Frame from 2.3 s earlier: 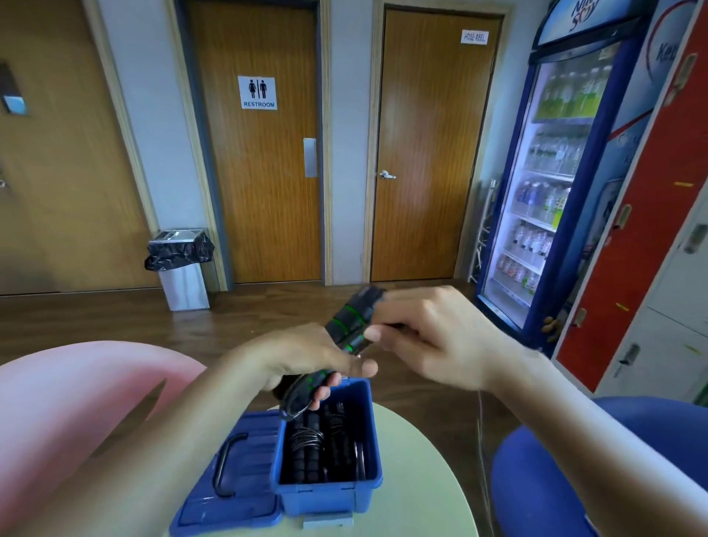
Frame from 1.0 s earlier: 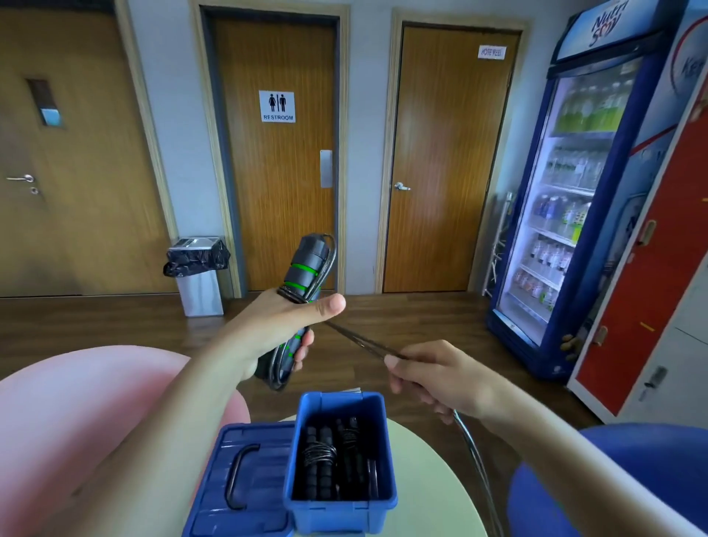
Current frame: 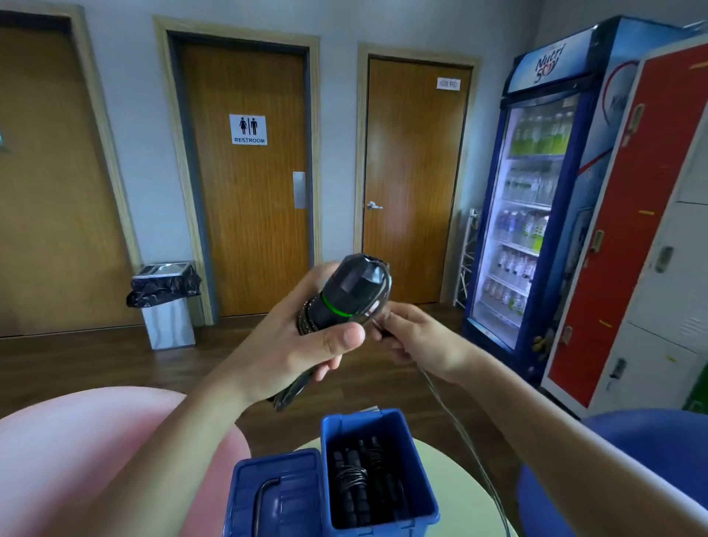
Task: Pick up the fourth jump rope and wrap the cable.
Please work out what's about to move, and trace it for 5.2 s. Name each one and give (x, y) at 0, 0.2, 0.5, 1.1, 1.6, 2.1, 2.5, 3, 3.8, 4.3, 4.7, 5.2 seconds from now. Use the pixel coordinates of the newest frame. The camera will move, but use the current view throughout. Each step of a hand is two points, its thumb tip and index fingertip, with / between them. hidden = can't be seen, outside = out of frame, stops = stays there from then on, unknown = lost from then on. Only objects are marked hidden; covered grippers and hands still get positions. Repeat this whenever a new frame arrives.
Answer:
black and green jump rope: (330, 316) (315, 318) (303, 295) (390, 374) (346, 335) (316, 289) (372, 363) (348, 338) (313, 322) (360, 398) (327, 343) (292, 330)
left hand: (371, 333)/(370, 291) (334, 313)/(357, 308) (358, 313)/(317, 298) (413, 413)/(394, 374) (362, 360)/(388, 329) (364, 336)/(310, 275) (404, 411)/(374, 327) (363, 382)/(367, 314) (358, 390)/(306, 300) (384, 451)/(386, 395) (352, 398)/(367, 326) (334, 381)/(296, 328)
right hand: (366, 301)/(376, 337) (371, 312)/(376, 361) (387, 343)/(395, 388) (342, 310)/(359, 302) (386, 311)/(394, 357) (372, 328)/(383, 360) (339, 352)/(354, 334) (362, 287)/(351, 311) (375, 387)/(360, 376) (326, 352)/(355, 333) (340, 332)/(341, 351) (343, 406)/(355, 409)

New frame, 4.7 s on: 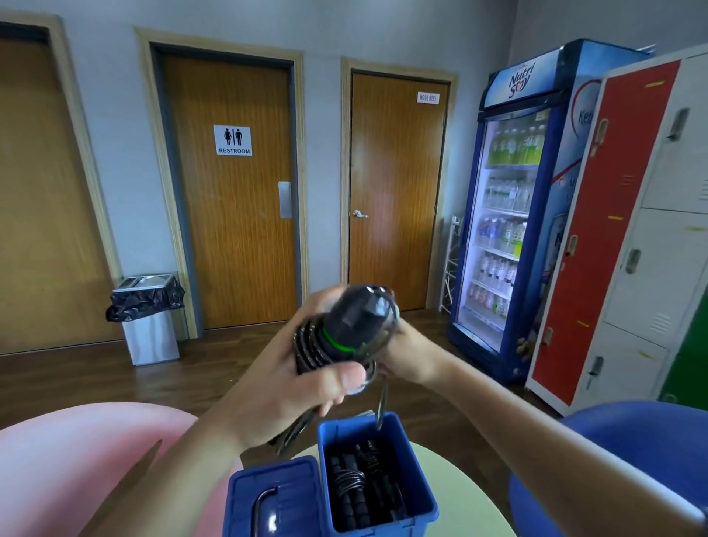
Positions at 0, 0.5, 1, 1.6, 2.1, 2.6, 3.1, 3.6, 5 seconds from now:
black and green jump rope: (337, 341) (303, 330) (356, 387) (365, 386) (348, 375) (335, 376) stops
left hand: (369, 386)/(376, 322) (351, 372)/(304, 330) (405, 442)/(349, 360) (389, 432)/(351, 362) (380, 416)/(332, 360) (366, 415)/(322, 361) (360, 409)/(324, 366) (362, 401)/(319, 355) (356, 402)/(318, 337)
right hand: (345, 332)/(349, 349) (353, 401)/(365, 402) (368, 405)/(386, 420) (377, 361)/(413, 343) (356, 342)/(379, 344) (357, 358)/(352, 335) (376, 368)/(350, 335) (322, 363)/(347, 337) (359, 334)/(353, 304)

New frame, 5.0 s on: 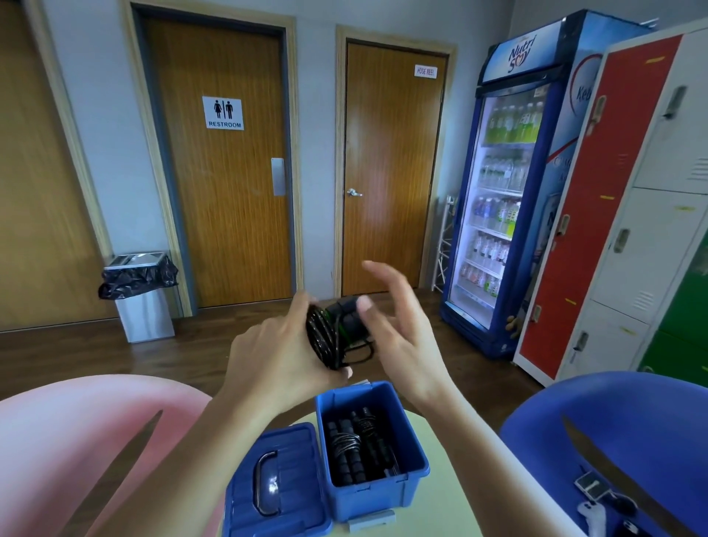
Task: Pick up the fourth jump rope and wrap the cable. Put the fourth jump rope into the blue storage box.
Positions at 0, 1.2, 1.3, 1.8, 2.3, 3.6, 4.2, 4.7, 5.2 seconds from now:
black and green jump rope: (335, 331) (344, 332) (338, 327) (334, 333) (334, 308) (382, 375) (384, 427) (377, 435) (370, 438)
left hand: (357, 360)/(319, 300) (355, 373)/(349, 283) (332, 318)/(331, 282) (307, 292)/(305, 314) (308, 259)/(305, 308) (349, 370)/(362, 393) (341, 433)/(327, 426) (337, 451)/(324, 430) (337, 459)/(324, 430)
right hand: (360, 295)/(354, 267) (378, 285)/(378, 322) (388, 279)/(388, 319) (374, 283)/(364, 299) (385, 254)/(383, 292) (380, 384)/(396, 371) (380, 431)/(387, 418) (379, 447)/(388, 409) (376, 456)/(373, 417)

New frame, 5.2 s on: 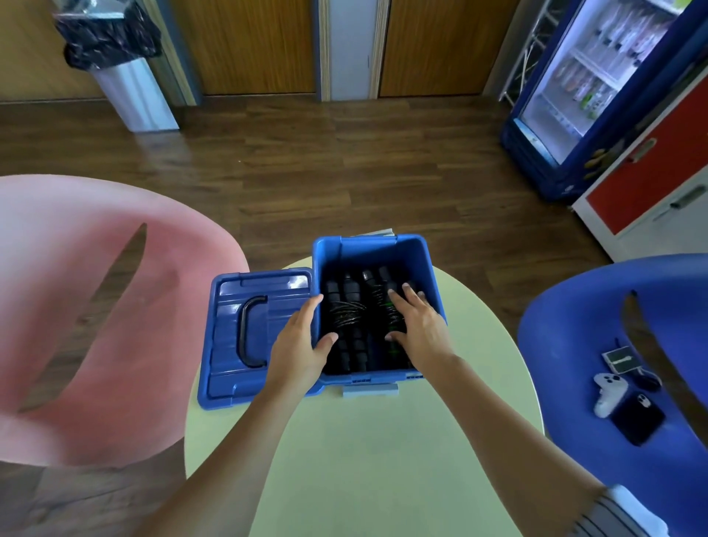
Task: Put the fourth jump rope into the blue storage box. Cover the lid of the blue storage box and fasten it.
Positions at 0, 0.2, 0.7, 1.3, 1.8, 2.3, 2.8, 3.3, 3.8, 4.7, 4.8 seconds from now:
blue box lid with black handle: (259, 334) (259, 334) (259, 334) (256, 333) (202, 319) (342, 299) (379, 303) stops
left hand: (334, 332)/(320, 293) (322, 331)/(308, 299) (199, 364)/(184, 356) (206, 360)/(202, 350) (145, 361)/(151, 366) (273, 323)/(279, 312) (316, 327)/(319, 337) (323, 276)/(294, 269) (364, 227)/(349, 236) (362, 231)/(364, 229) (363, 232)/(365, 229)
right hand: (387, 331)/(391, 283) (379, 327)/(388, 284) (238, 347)/(255, 308) (258, 353)/(302, 309) (229, 324)/(269, 272) (379, 304)/(408, 260) (428, 309)/(433, 274) (424, 255)/(438, 239) (374, 219)/(378, 230) (383, 232)/(375, 235) (383, 233)/(375, 235)

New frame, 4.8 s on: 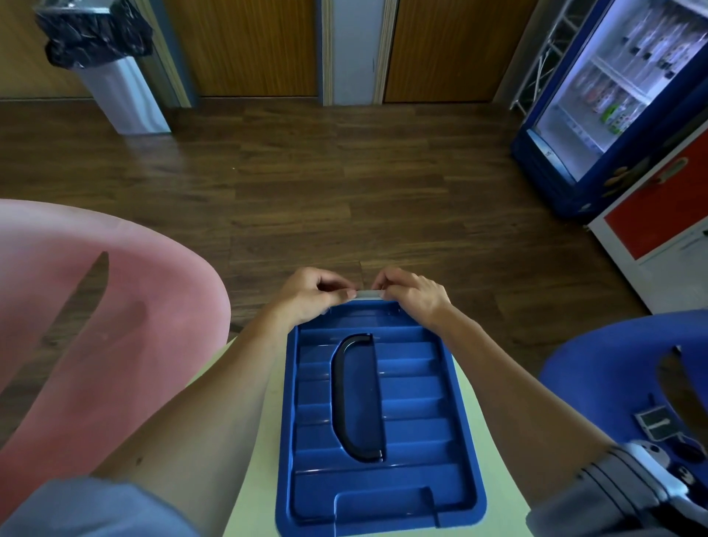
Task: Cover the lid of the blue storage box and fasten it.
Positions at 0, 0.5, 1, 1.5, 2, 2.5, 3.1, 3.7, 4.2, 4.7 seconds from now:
grey plastic latch clip: (362, 505) (362, 505) (362, 505) (362, 505) (362, 505) (366, 496) outside (401, 524) (386, 498) (385, 489)
left hand: (357, 291)/(360, 286) (350, 300)/(344, 281) (373, 510)/(343, 406) (325, 514)/(335, 445) outside outside/(338, 503) outside (352, 536)/(373, 519) (357, 507)/(354, 493) (357, 506)/(354, 480)
right hand: (383, 291)/(372, 293) (381, 301)/(376, 284) outside/(395, 404) (407, 507)/(384, 437) (407, 528)/(387, 438) outside/(442, 437) outside/(444, 525) outside/(422, 515) (420, 510)/(415, 500) (412, 510)/(405, 478)

